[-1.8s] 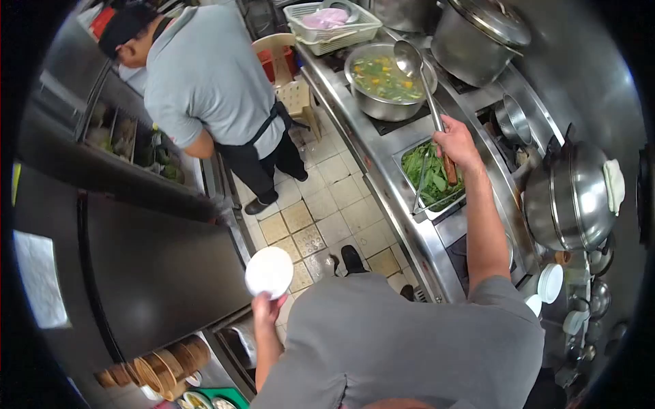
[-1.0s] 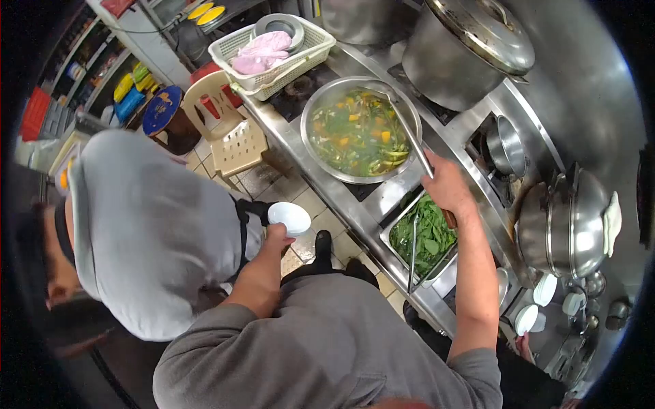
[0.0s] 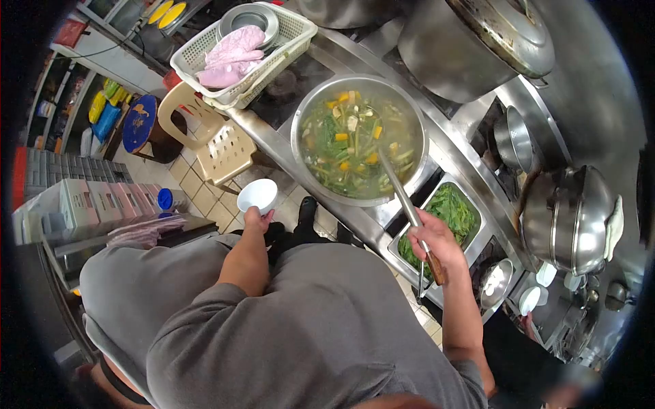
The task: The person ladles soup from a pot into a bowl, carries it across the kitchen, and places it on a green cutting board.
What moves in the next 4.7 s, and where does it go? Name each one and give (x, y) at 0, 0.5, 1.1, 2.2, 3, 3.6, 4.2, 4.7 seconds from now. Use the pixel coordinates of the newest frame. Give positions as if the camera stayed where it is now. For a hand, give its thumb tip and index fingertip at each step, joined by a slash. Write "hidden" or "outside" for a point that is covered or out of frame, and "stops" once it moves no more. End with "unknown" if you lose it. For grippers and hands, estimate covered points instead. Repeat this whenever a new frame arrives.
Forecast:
white soup bowl: (258, 196) (241, 195) (216, 200) (144, 110) (138, 119) (180, 75) (204, 76) (231, 86)
metal ladle with wooden handle: (399, 191) (409, 195) (411, 197) (353, 218) (394, 230) (378, 226) (364, 217) (376, 221)
left hand: (257, 207)/(255, 202) (242, 207)/(239, 202) (221, 211)/(216, 206) (149, 125)/(152, 115) (131, 148)/(113, 129) (163, 102)/(148, 79) (183, 101)/(174, 76) (206, 104)/(202, 74)
right hand: (413, 231)/(404, 212) (419, 250)/(416, 223) (419, 239)/(419, 209) (341, 262)/(355, 237) (393, 271)/(389, 243) (362, 264)/(376, 238) (357, 259)/(359, 234) (375, 268)/(371, 238)

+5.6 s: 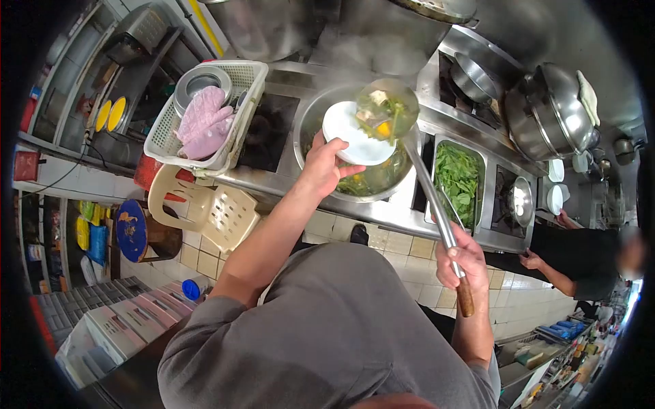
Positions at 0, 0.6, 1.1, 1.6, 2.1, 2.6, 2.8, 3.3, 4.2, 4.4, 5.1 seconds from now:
white soup bowl: (355, 134) (343, 125) (326, 99) (242, 140) (245, 148) (253, 147) (258, 145) (263, 142) (246, 147) (249, 148) (253, 146)
metal ladle with wooden handle: (427, 184) (409, 198) (437, 171) (388, 199) (412, 199) (420, 187) (419, 187) (387, 170) (378, 181) (383, 182) (405, 180)
left hand: (343, 144)/(337, 127) (328, 142)/(332, 118) (301, 119)/(315, 98) (225, 168)/(233, 146) (227, 177)/(236, 154) (233, 174)/(242, 152) (239, 171)/(245, 148) (243, 168)/(249, 144) (228, 175)/(236, 151) (230, 174)/(238, 151) (234, 173)/(242, 148)
right hand: (452, 251)/(437, 217) (424, 276)/(423, 227) (441, 255)/(451, 203) (398, 241)/(394, 215) (432, 225)/(416, 210) (444, 224)/(428, 206) (436, 226)/(426, 208) (386, 200)/(386, 180) (394, 208)/(380, 192) (402, 210)/(385, 194) (424, 217)/(414, 194)

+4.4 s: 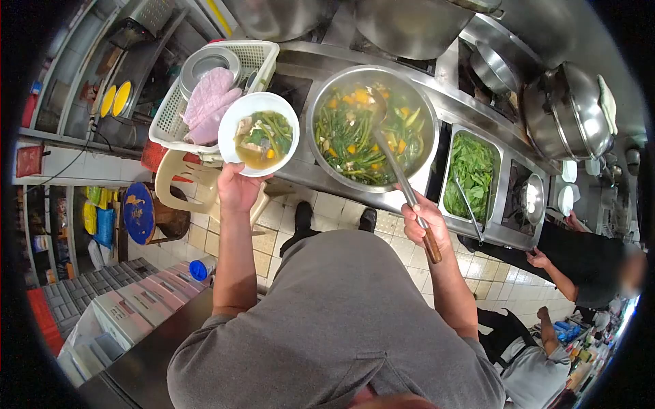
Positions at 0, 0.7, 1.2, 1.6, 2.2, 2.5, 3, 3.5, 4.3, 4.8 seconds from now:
white soup bowl: (259, 134) (264, 132) (256, 141) (257, 141) (256, 146) (259, 145) (260, 143) (260, 144) (278, 135) (371, 113)
metal ladle with wooden handle: (399, 174) (422, 174) (429, 169) (421, 179) (401, 193) (400, 195) (388, 200) (387, 202) (411, 194) (456, 186)
left hand: (238, 162)/(247, 137) (243, 161)/(252, 134) (236, 169)/(244, 144) (238, 168)/(244, 143) (237, 175)/(245, 149) (240, 173)/(249, 147) (242, 171)/(246, 146) (243, 171)/(245, 146) (261, 159)/(260, 136) (355, 130)/(347, 100)
right hand: (417, 205)/(400, 187) (439, 214)/(430, 188) (459, 209)/(439, 188) (436, 219)/(429, 194) (424, 228)/(405, 211) (427, 230)/(404, 214) (400, 238)/(387, 221) (403, 250)/(391, 228) (438, 238)/(413, 221) (485, 260)/(461, 224)

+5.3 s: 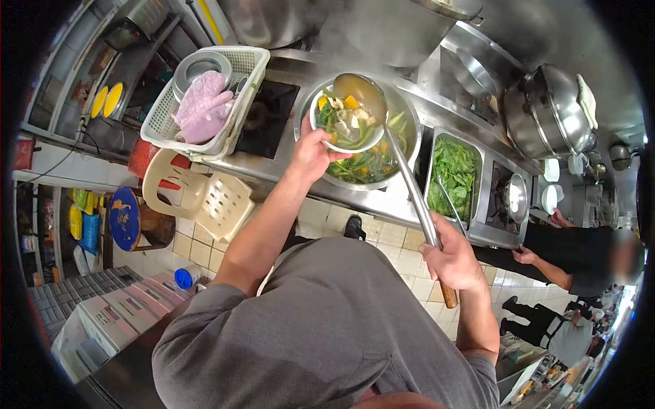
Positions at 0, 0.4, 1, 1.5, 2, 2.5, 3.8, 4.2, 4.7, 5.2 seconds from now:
white soup bowl: (347, 116) (348, 112) (291, 120) (271, 126) (283, 126) (275, 128) (332, 116) (319, 127) (296, 201) (288, 321)
metal ladle with wooden handle: (407, 179) (417, 173) (414, 162) (409, 166) (415, 172) (387, 165) (406, 171) (430, 170) (426, 165) (397, 247)
left hand: (328, 136)/(323, 106) (327, 129)/(325, 98) (271, 143)/(274, 119) (250, 151)/(253, 127) (262, 150)/(262, 125) (257, 151)/(252, 124) (314, 133)/(309, 108) (301, 150)/(296, 125) (284, 240)/(269, 200) (300, 348)/(266, 327)
right hand: (423, 251)/(420, 216) (436, 243)/(440, 203) (417, 196)/(413, 194) (420, 196)/(409, 185) (414, 209)/(414, 190) (401, 197)/(391, 185) (419, 244)/(416, 207) (433, 211)/(437, 180) (439, 178)/(441, 156) (317, 284)/(311, 281)

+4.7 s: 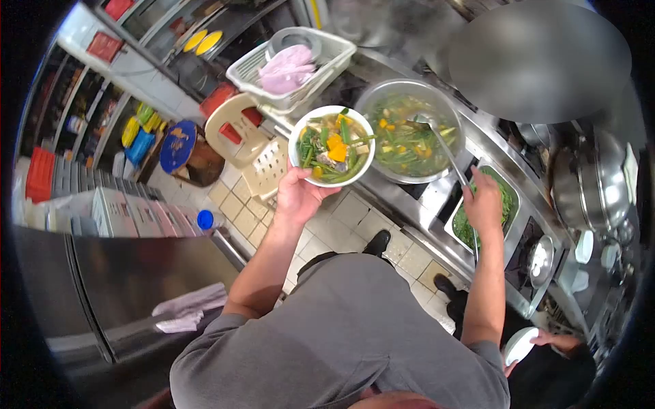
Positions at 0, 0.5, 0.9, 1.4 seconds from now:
white soup bowl: (332, 146) (275, 255) (295, 364) (310, 392)
metal ladle with wooden handle: (453, 162) (400, 211) hidden hidden
left hand: (308, 169)/(311, 140) (272, 287)/(254, 255) (309, 381)/(282, 368) outside/(297, 408)
right hand: (466, 186)/(473, 167) (317, 226)/(314, 221) (299, 341)/(292, 341) (282, 335)/(251, 331)

